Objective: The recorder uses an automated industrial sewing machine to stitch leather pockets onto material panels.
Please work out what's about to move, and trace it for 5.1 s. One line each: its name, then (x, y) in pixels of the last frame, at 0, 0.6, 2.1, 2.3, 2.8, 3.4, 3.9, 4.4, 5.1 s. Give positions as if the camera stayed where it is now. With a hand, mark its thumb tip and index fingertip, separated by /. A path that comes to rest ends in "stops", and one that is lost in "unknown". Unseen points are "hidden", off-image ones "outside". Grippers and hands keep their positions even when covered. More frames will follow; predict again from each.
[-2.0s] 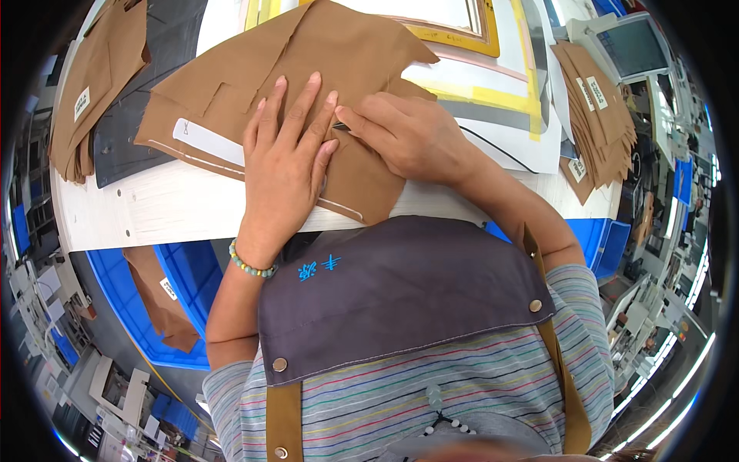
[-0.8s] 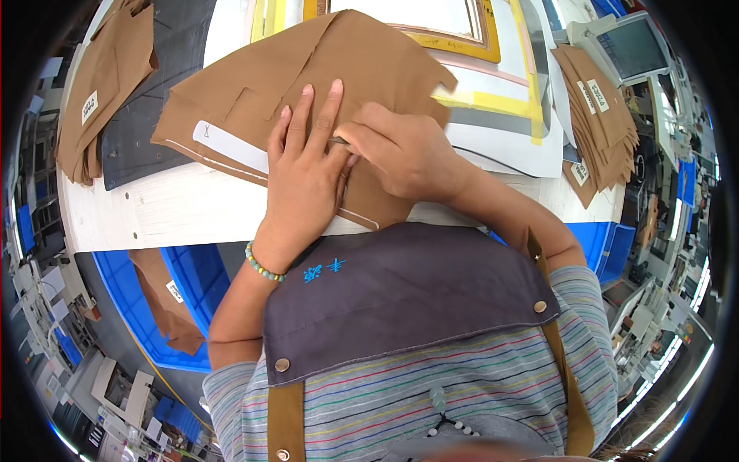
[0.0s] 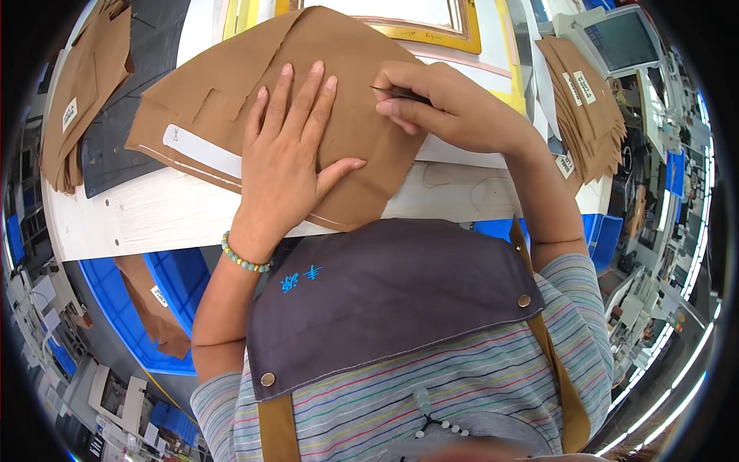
brown fabric panel with labeled pocket: (294, 118) (292, 116) (323, 116) (306, 104) (317, 134) (313, 124) (315, 121) stops
thread snips with red handle and cord: (404, 95) (372, 91) (584, 119) (625, 99) (349, 88) (345, 54) (356, 50) (369, 36) (381, 28)
left hand: (361, 161)/(332, 78) (354, 165)/(334, 80) (240, 148)/(253, 128) (162, 94)/(193, 61) (297, 145)/(304, 95) (306, 160)/(316, 112) (307, 159)/(315, 111) (325, 140)/(327, 87) (327, 138)/(325, 87)
right hand: (384, 120)/(389, 110) (357, 124)/(365, 120) (557, 94)/(528, 81) (591, 60)/(545, 40) (329, 92)/(320, 74) (332, 65)/(333, 53) (345, 58)/(347, 51) (347, 44)/(349, 47) (349, 52)/(359, 55)

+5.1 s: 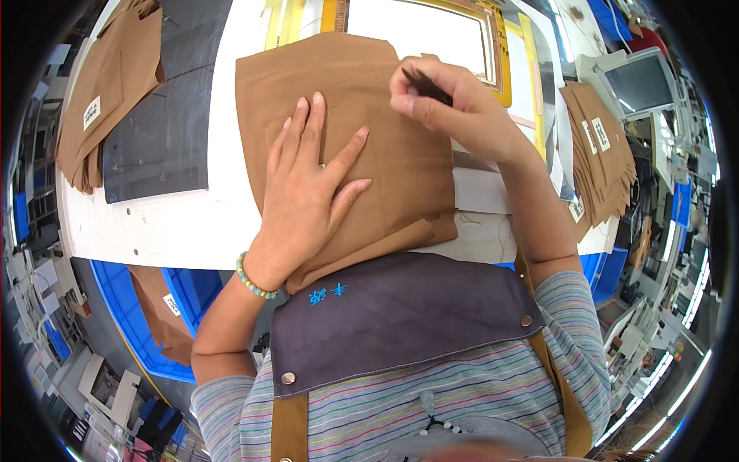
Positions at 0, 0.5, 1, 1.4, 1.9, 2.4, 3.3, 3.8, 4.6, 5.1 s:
thread snips with red handle and cord: (430, 88) (372, 107) (342, 107) (334, 110) (330, 112) (396, 105) (515, 110) (521, 149) stops
left hand: (362, 181)/(365, 131) (335, 154)/(337, 146) (328, 152)/(330, 147) (330, 154)/(333, 149) (337, 158)/(336, 153) (336, 160)/(338, 154) (177, 243)/(180, 219) (321, 172)/(330, 122) (320, 173)/(324, 123) (269, 126)/(247, 99)
right hand: (396, 106)/(404, 108) (381, 115)/(376, 97) (363, 114)/(364, 107) (350, 117)/(358, 108) (349, 118)/(352, 113) (347, 118)/(344, 112) (486, 110)/(500, 90) (379, 142)/(364, 131) (399, 136)/(387, 127) (395, 137)/(367, 122)

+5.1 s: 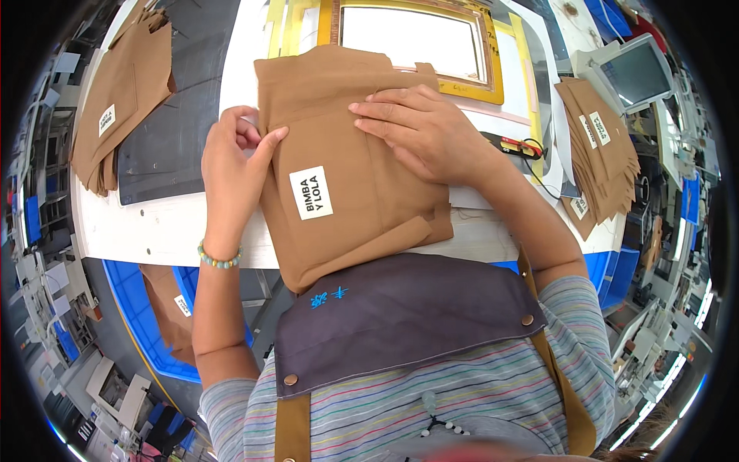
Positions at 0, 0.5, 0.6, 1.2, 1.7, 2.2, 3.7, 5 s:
brown fabric panel with labeled pocket: (352, 164) (331, 177) (330, 174) (327, 181) (327, 181) (327, 175) (158, 307) (174, 312)
left hand: (275, 132)/(254, 107) (210, 141)/(244, 112) (208, 137)/(241, 109) unknown
right hand: (393, 139)/(365, 126) (346, 89)/(327, 52) (316, 88)/(304, 77) (304, 93)/(301, 106) (310, 83)/(298, 97) (310, 100)/(311, 108) (338, 70)/(326, 75) (450, 149)/(425, 124)

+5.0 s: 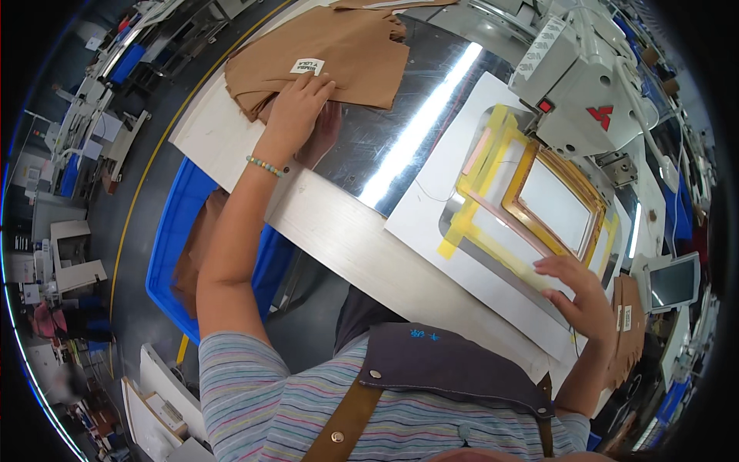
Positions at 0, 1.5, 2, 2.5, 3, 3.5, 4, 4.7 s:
brown fabric panel with labeled pocket: (329, 58) (425, 229) (422, 226) (416, 229) (344, 217) (349, 218) (359, 225) (329, 213)
left hand: (320, 101)/(330, 83) (330, 218)/(321, 191) (333, 206)/(318, 185) (331, 208)/(321, 208) (260, 170)/(249, 162) (332, 174)/(325, 149) (352, 177)/(331, 149) (274, 194)/(260, 190)
right hand: (547, 292)/(544, 270) (472, 304)/(466, 266) (474, 299)/(464, 261) (473, 297)/(464, 261) (498, 307)/(499, 282) (595, 327)/(602, 312) (672, 323)/(669, 318) (676, 307)/(665, 310)

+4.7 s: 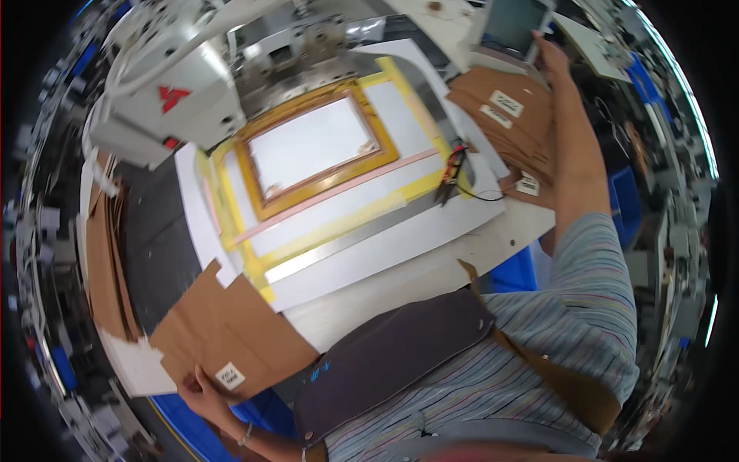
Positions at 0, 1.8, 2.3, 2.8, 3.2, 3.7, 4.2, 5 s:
brown fabric panel with labeled pocket: (231, 335) (235, 340) (199, 322) (182, 278) (188, 273) (181, 285) (124, 261) (182, 268)
left hand: (194, 368)/(188, 373) (170, 373)/(174, 376) (135, 363)/(135, 352) (139, 318)/(120, 310) (210, 350)/(196, 311) (199, 353)/(187, 320) (104, 316)/(89, 294) (183, 346)/(172, 330)
right hand: (534, 32)/(530, 46) (338, 328)/(308, 328) (489, 82)/(507, 60) (472, 71)/(495, 66) (360, 226)/(332, 212) (268, 268)/(245, 271) (170, 190)/(143, 196) (288, 226)/(271, 224)

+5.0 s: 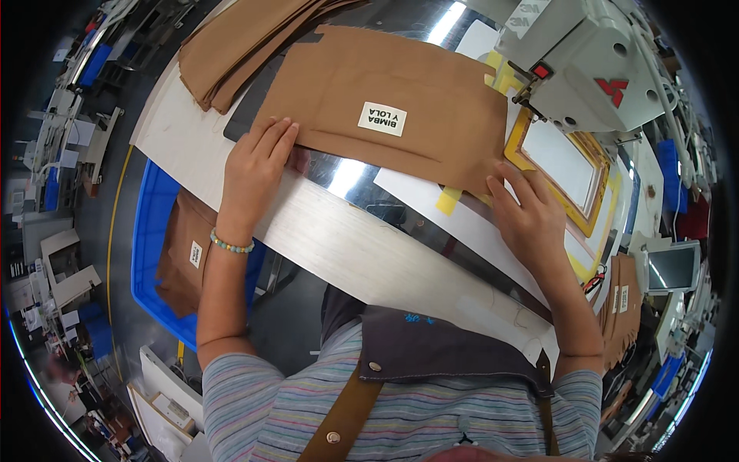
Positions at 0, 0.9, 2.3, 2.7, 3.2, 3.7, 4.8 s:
brown fabric panel with labeled pocket: (390, 104) (514, 140) (561, 166) (560, 160) (562, 163) stops
left hand: (279, 148)/(291, 125) (383, 105)/(401, 97) (462, 144)/(488, 128) (454, 130)/(479, 122) (460, 167)/(477, 137) (459, 171)/(475, 135) (453, 165)/(474, 124)
right hand: (499, 197)/(497, 182) (563, 238)/(564, 235) (571, 265)/(591, 243) stops

